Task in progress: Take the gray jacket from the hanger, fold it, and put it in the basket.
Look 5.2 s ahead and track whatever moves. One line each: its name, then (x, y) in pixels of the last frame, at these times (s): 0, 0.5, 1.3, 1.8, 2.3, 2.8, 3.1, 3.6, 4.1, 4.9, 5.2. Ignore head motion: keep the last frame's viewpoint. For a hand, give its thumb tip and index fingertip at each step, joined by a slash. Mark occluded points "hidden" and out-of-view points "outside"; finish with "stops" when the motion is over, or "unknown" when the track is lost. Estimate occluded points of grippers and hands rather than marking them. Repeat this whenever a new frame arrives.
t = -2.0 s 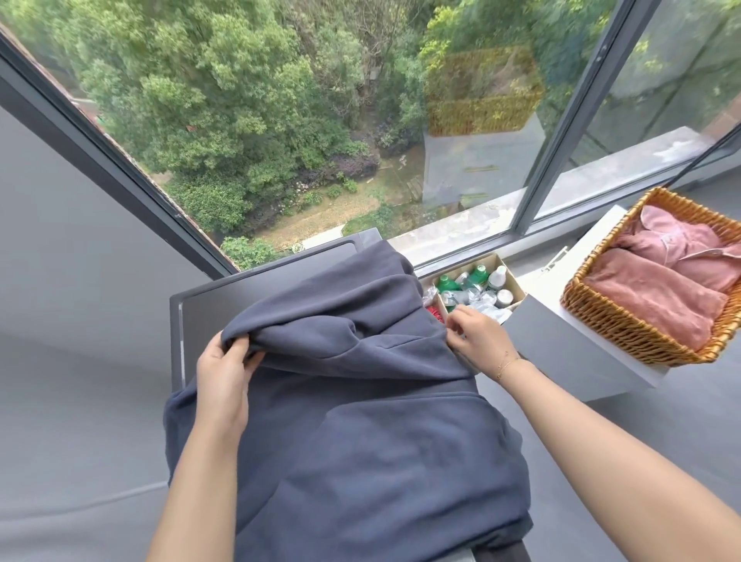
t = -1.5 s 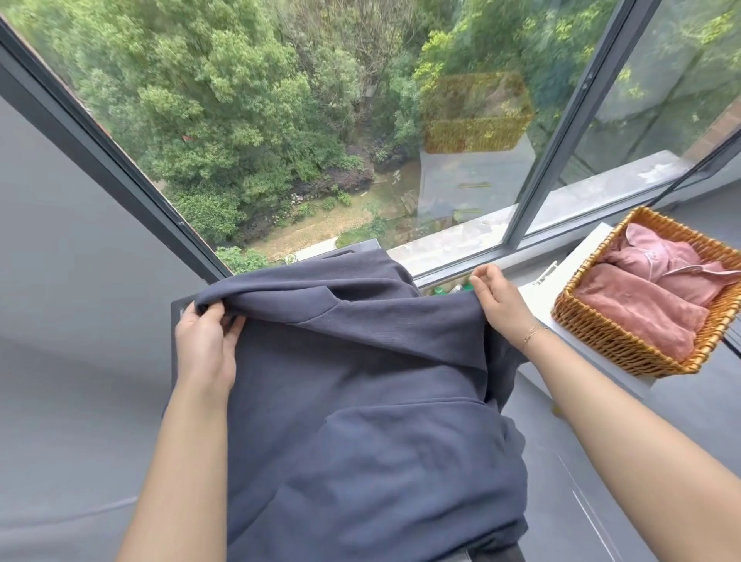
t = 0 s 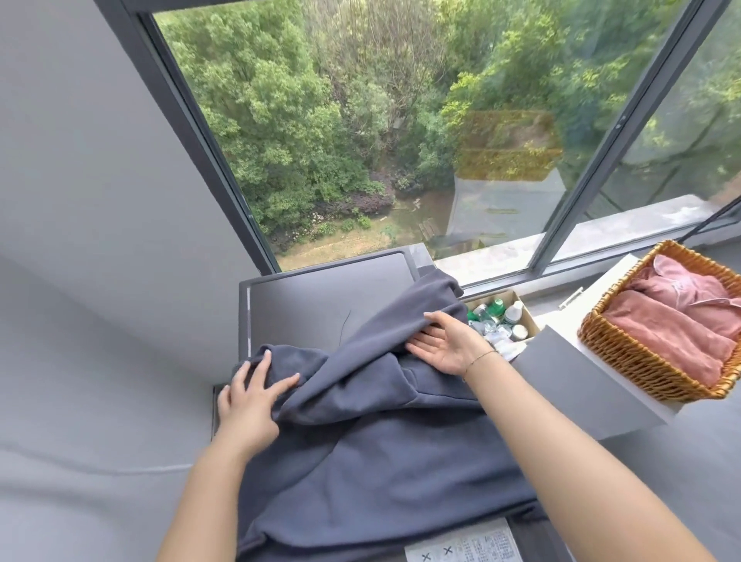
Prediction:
gray zip-up hooded jacket: (382, 435) (357, 434) (366, 465) (380, 491) (381, 450) (400, 457) (416, 462) (406, 448) (407, 466) (413, 464) (444, 466)
left hand: (270, 409)/(299, 367) (292, 426)/(293, 434) (344, 465)/(371, 463) (332, 485)/(331, 504) (332, 416)/(338, 412) (461, 412)/(439, 422) (449, 435)/(439, 432) (423, 465)/(409, 466) (419, 432)/(427, 464) (476, 394)/(460, 403) (519, 353)/(525, 357)
right hand: (418, 314)/(409, 323) (455, 291)/(453, 278) (583, 404)/(560, 396) (662, 513)/outside (538, 400)/(535, 391) (555, 405)/(546, 413) (620, 387)/(589, 356) (538, 387)/(547, 414) (541, 360)/(535, 382) (547, 402)/(539, 396) (617, 375)/(566, 362)

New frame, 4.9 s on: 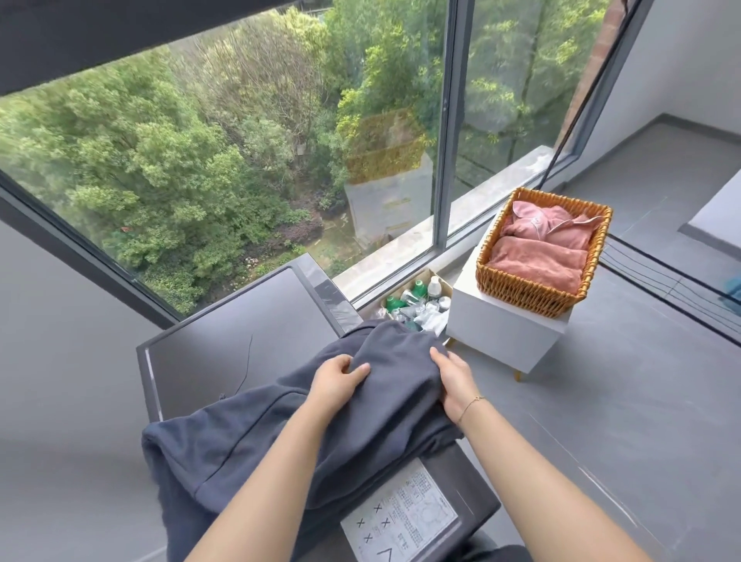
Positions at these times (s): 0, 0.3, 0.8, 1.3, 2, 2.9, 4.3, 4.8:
gray zip-up hooded jacket: (330, 446) (330, 432) (310, 445) (303, 469) (304, 452) (315, 448) (317, 427) (320, 417)
left hand: (369, 365)/(356, 377) (359, 315)/(366, 317) (339, 480)/(336, 429) (275, 529)/(246, 518) (232, 434)/(220, 460) (189, 420)/(187, 436) (371, 359)/(383, 342) (373, 360)/(392, 354)
right hand: (427, 349)/(424, 347) (447, 306)/(419, 311) (399, 299)/(369, 304) (433, 318)/(393, 310) (434, 372)/(439, 352) (371, 318)/(377, 328) (416, 320)/(407, 321) (403, 330)/(402, 339)

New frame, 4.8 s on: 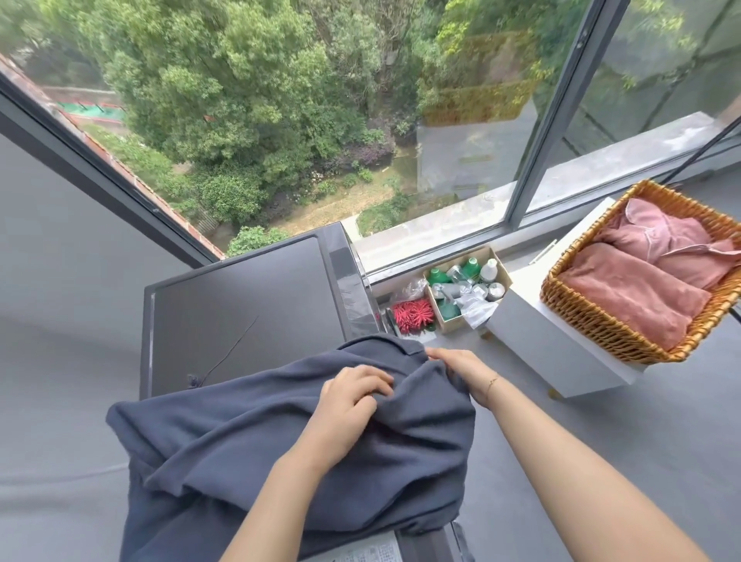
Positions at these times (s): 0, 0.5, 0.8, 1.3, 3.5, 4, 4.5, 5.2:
gray zip-up hooded jacket: (295, 440) (312, 450) (311, 451) (315, 448) (408, 420) (341, 441) (271, 464) (252, 473)
left hand: (368, 402)/(394, 400) (376, 384)/(365, 371) (360, 393)/(351, 381) (331, 357)/(332, 370) (485, 309)/(496, 302) (420, 324)/(432, 305) (194, 447)/(219, 425) (120, 536)/(154, 537)
right hand: (424, 351)/(420, 360) (406, 355)/(401, 352) (421, 323)/(439, 333) (427, 318)/(459, 329) (520, 414)/(531, 415) unknown

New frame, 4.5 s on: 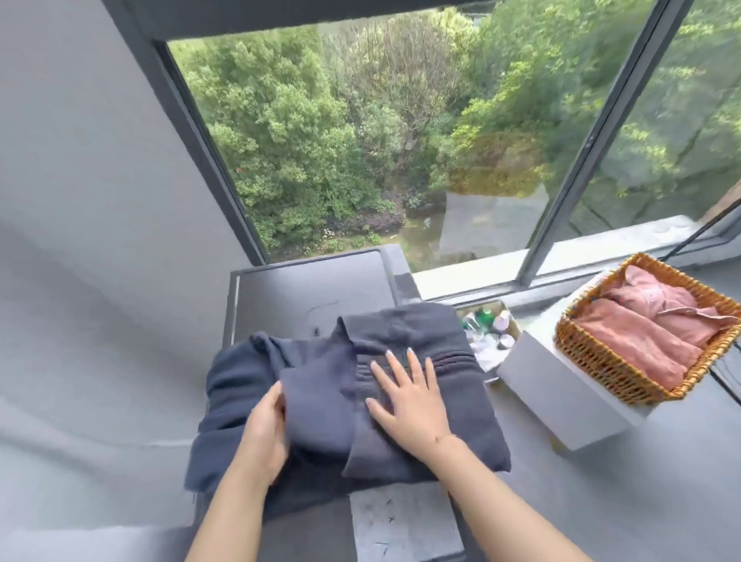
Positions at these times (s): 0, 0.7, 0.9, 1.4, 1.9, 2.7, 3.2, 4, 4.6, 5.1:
gray zip-up hooded jacket: (347, 406) (326, 416) (317, 414) (298, 410) (360, 383) (360, 391) (373, 399) (392, 397) (313, 406) (283, 408)
left hand: (286, 383)/(305, 372) (199, 462)/(220, 475) (199, 440)/(217, 445) (154, 391)/(143, 381) (353, 407)/(358, 402) (369, 415)/(359, 408) (357, 377)/(334, 377) (415, 377)/(412, 350) (266, 382)/(274, 371) (284, 367)/(291, 366)
right hand: (366, 394)/(372, 362) (331, 413)/(331, 383) (309, 434)/(314, 398) (317, 401)/(308, 385) (423, 348)/(416, 341) (419, 316)/(426, 334) (472, 298)/(475, 313) (476, 342)/(449, 354) (325, 375)/(310, 360) (308, 381)/(290, 331)

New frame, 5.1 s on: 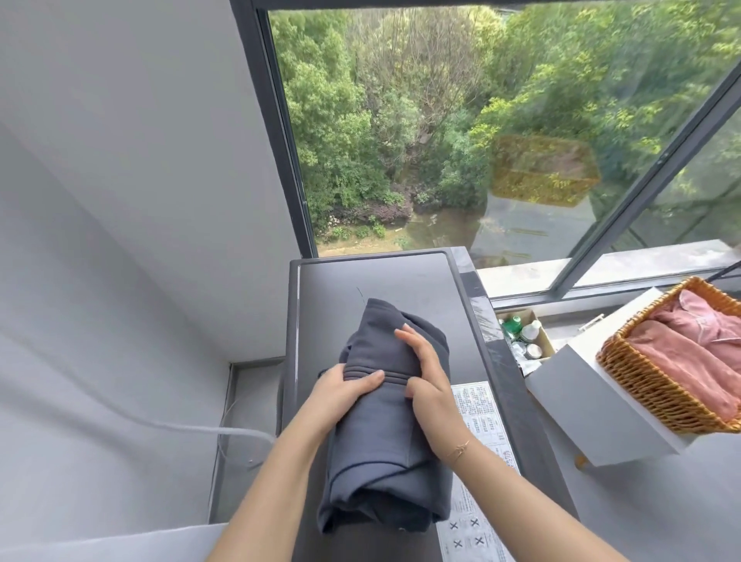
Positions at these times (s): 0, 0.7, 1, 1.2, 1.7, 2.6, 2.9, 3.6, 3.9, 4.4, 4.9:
gray zip-up hooded jacket: (384, 417) (373, 430) (377, 434) (380, 430) (360, 340) (376, 411) (379, 424) (382, 411) (373, 414) (388, 418) (377, 408)
left hand: (388, 374)/(383, 371) (363, 411)/(338, 396) (363, 463)/(331, 472) (365, 473)/(356, 481) (294, 401)/(285, 359) (328, 422)/(327, 419) (323, 468)/(315, 458) (377, 388)/(369, 359) (375, 387)/(368, 357) (333, 386)/(295, 375) (289, 373)/(289, 398)
right hand: (412, 391)/(391, 336) (381, 371)/(372, 352) (358, 358)/(372, 353) (355, 362)/(379, 331) (409, 331)/(400, 305) (435, 396)/(435, 400) (457, 434)/(466, 425) (473, 395)/(457, 390) (426, 346)/(430, 359) (473, 354)/(482, 356) (428, 337)/(427, 351)

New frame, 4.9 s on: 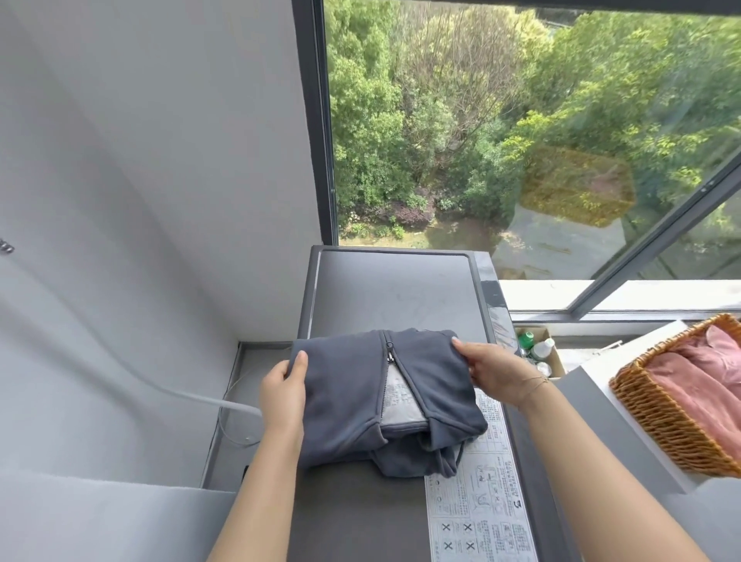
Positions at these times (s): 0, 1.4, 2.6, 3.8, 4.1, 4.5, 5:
gray zip-up hooded jacket: (384, 400) (408, 429) outside outside outside outside outside
left hand: (302, 353)/(299, 378) (372, 382)/(373, 396) outside outside outside outside outside
right hand: (444, 336)/(440, 351) (463, 408)/(452, 411) outside outside outside outside outside

